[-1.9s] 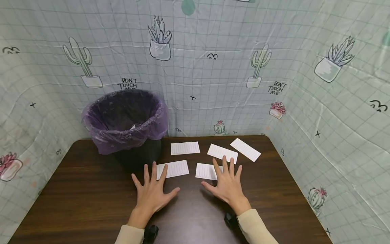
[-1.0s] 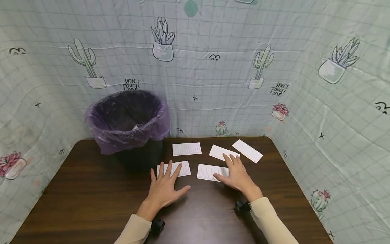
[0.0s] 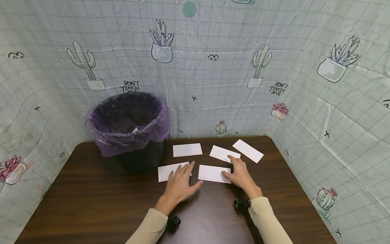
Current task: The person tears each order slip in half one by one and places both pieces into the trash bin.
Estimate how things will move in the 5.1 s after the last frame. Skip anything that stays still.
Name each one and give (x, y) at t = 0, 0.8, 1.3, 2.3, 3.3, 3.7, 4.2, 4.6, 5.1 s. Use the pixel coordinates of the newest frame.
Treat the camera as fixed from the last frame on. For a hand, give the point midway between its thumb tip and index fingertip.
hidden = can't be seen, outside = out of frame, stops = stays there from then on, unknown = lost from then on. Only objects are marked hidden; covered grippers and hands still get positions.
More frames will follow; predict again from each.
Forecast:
white paper order slip: (214, 174) (214, 174) (213, 174) (210, 177) (202, 187) (202, 189) (201, 189) (200, 190) (198, 192)
left hand: (200, 170) (203, 174) (202, 174) (201, 164) (199, 179) (199, 177) (197, 179) stops
right hand: (226, 163) (224, 167) (224, 171) (221, 170) (208, 177) (208, 178) (207, 179) (204, 179) (201, 182)

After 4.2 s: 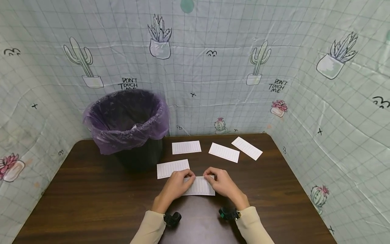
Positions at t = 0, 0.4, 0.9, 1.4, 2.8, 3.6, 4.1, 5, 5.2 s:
left hand: (196, 177) (197, 178) (196, 179) (197, 179) (188, 178) (184, 179) (186, 176) (183, 177) (182, 177)

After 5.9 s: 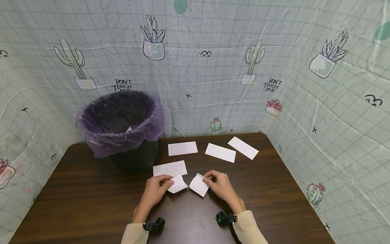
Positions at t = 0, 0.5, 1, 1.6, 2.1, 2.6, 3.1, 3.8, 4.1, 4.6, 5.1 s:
white paper order slip: (199, 185) (202, 184) (201, 181) (196, 173) (192, 166) (185, 159) (176, 151) (161, 143) (157, 142) (152, 135) (151, 128)
torn half of white order slip: (177, 184) (174, 188) (171, 183) (169, 176) (164, 169) (157, 166) (147, 164) (135, 157) (131, 150) (124, 136) (113, 123)
left hand: (175, 179) (172, 178) (170, 175) (167, 169) (162, 164) (155, 161) (145, 158) (132, 151) (129, 145) (120, 131) (107, 116)
right hand: (205, 178) (207, 176) (205, 173) (201, 165) (196, 159) (189, 151) (180, 143) (164, 136) (159, 134) (155, 127) (154, 118)

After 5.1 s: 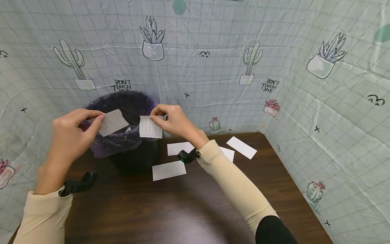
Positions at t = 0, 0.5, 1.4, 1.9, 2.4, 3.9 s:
white paper order slip: (151, 127) (148, 117) (139, 112) (132, 109) (130, 107) (132, 114)
torn half of white order slip: (113, 123) (107, 118) (115, 123) (114, 125) hidden hidden
left hand: (107, 116) (101, 113) (112, 118) (112, 119) (110, 121) (145, 156)
right hand: (154, 118) (152, 110) (143, 105) (137, 100) (133, 98) (133, 105)

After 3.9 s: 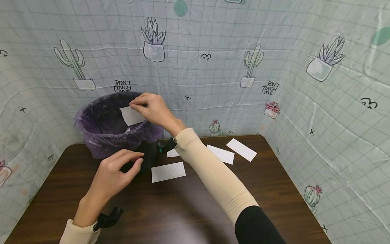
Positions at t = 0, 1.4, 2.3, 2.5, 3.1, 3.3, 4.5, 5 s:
white paper order slip: (168, 172) (168, 172) (168, 172) (168, 172) (167, 174) (168, 176) (180, 184) (181, 186)
left hand: (144, 158) (162, 169) (159, 169) (158, 168) (160, 167) (160, 167) (176, 173) (179, 176)
right hand: (134, 106) (178, 124) (178, 158) (176, 159) (178, 165) (178, 168) (188, 174) (187, 176)

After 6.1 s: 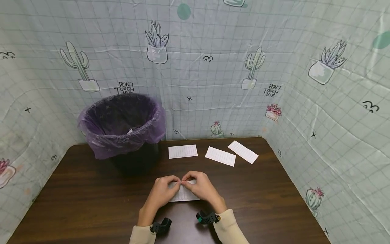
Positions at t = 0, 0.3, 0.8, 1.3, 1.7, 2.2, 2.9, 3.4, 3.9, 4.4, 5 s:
white paper order slip: (183, 192) (182, 192) (181, 193) (180, 194) (179, 190) (177, 188) (178, 186) (179, 186) stops
left hand: (182, 182) (182, 182) (180, 182) (179, 182) (177, 179) (172, 178) (172, 176) stops
right hand: (184, 181) (184, 181) (183, 182) (182, 183) (186, 178) (188, 177) (189, 175) (189, 174) (190, 175) stops

